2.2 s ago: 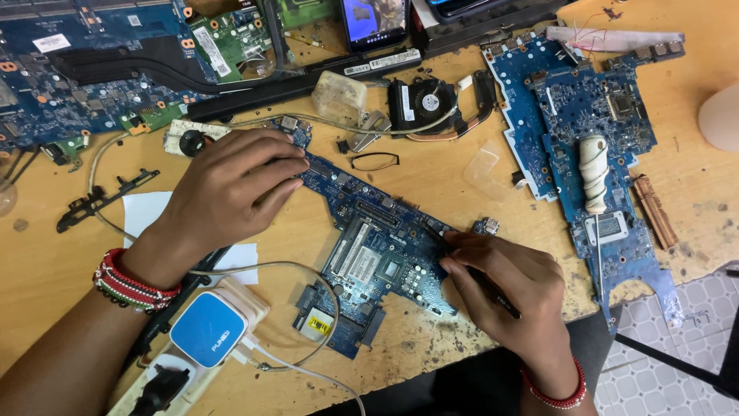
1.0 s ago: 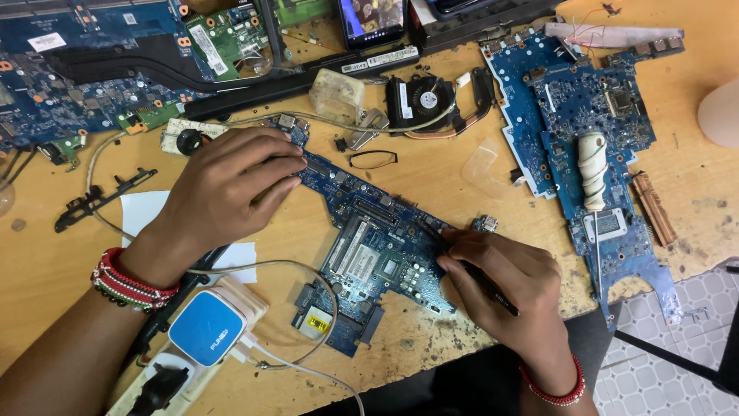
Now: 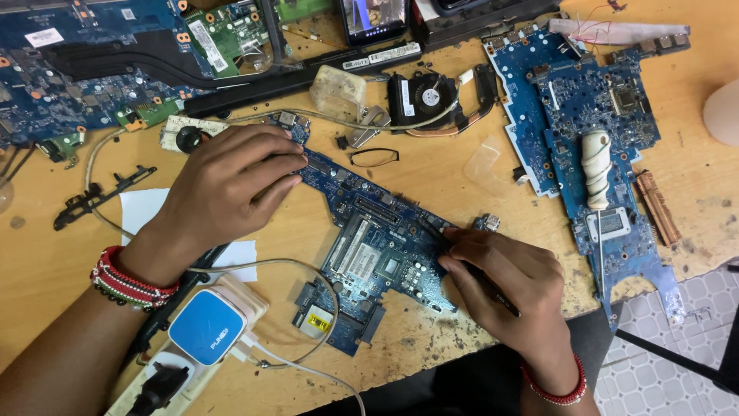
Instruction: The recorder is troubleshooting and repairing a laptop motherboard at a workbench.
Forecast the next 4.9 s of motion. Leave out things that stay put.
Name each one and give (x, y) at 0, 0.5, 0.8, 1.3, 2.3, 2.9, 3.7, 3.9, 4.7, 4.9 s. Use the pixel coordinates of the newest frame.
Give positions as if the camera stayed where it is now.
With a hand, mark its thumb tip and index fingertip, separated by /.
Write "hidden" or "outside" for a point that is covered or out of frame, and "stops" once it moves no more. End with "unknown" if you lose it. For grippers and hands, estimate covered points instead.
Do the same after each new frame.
black tweezers: (469, 267) (470, 270) (472, 267) (517, 253) (482, 244) (476, 244) (470, 255) (469, 256) (429, 264) (430, 263)
right hand: (440, 267)/(445, 254) (441, 263)/(443, 255) (441, 262)/(445, 253) (501, 242)/(508, 236) (462, 237)/(461, 226) (459, 238)/(459, 228) (451, 245)/(454, 244) (447, 246)/(452, 247) (416, 279)/(423, 273) (419, 278)/(424, 272)

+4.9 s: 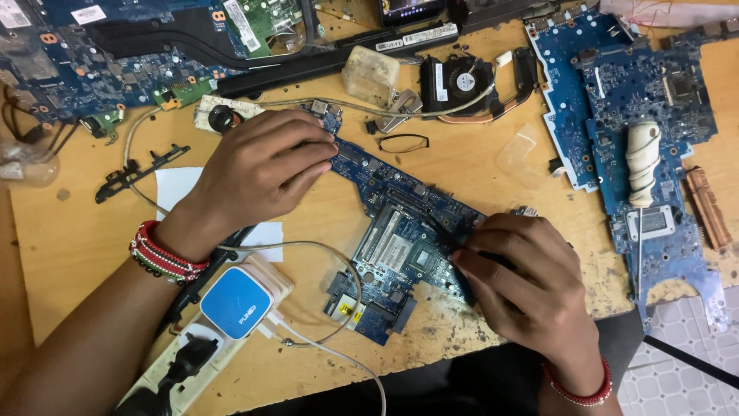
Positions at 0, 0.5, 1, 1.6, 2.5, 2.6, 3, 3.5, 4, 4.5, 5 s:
right hand: (456, 267)/(461, 262) (457, 266)/(461, 259) (460, 271)/(456, 265) (461, 268)/(457, 266) (459, 270)/(461, 262) (466, 261)/(477, 265) (457, 270)/(466, 269) (452, 271)/(462, 263) stops

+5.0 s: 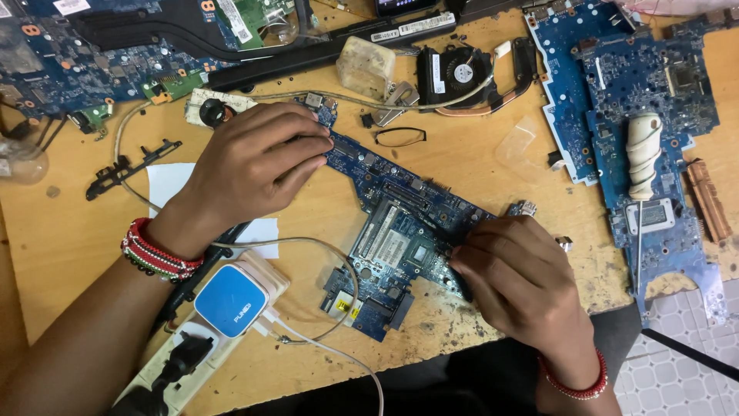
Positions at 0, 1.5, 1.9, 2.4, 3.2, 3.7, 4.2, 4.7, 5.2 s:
black tweezers: (458, 247) (473, 329) (497, 296) (445, 312) (450, 318) (449, 319) (442, 318) (431, 312) (429, 308)
left hand: (331, 156)/(331, 145) (335, 156)/(336, 137) (335, 147)/(341, 130) (335, 147)/(340, 130) (334, 146)/(340, 129) (335, 147)/(339, 133) (333, 152)/(339, 135) stops
right hand: (453, 270)/(458, 261) (435, 306)/(442, 301) (466, 280)/(468, 276) (431, 299)/(420, 301) (429, 303)/(421, 303) (429, 304)/(422, 309) (425, 308)/(422, 313) (425, 304)/(422, 312) (428, 302)/(423, 312)

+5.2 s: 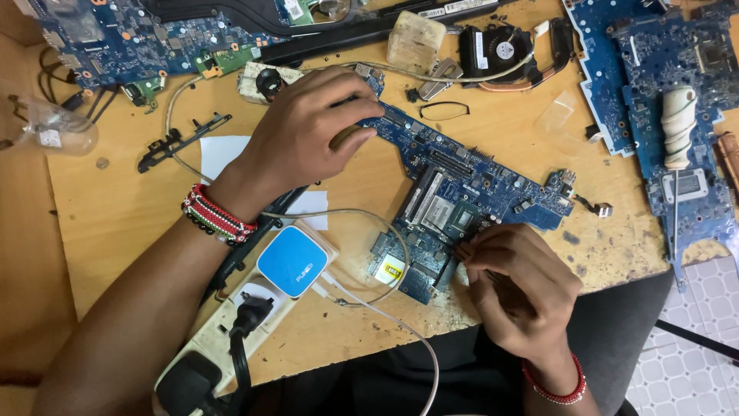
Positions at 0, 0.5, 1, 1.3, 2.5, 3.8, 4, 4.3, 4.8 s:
black tweezers: (477, 268) (476, 269) (473, 268) (466, 258) (468, 257) (473, 251) stops

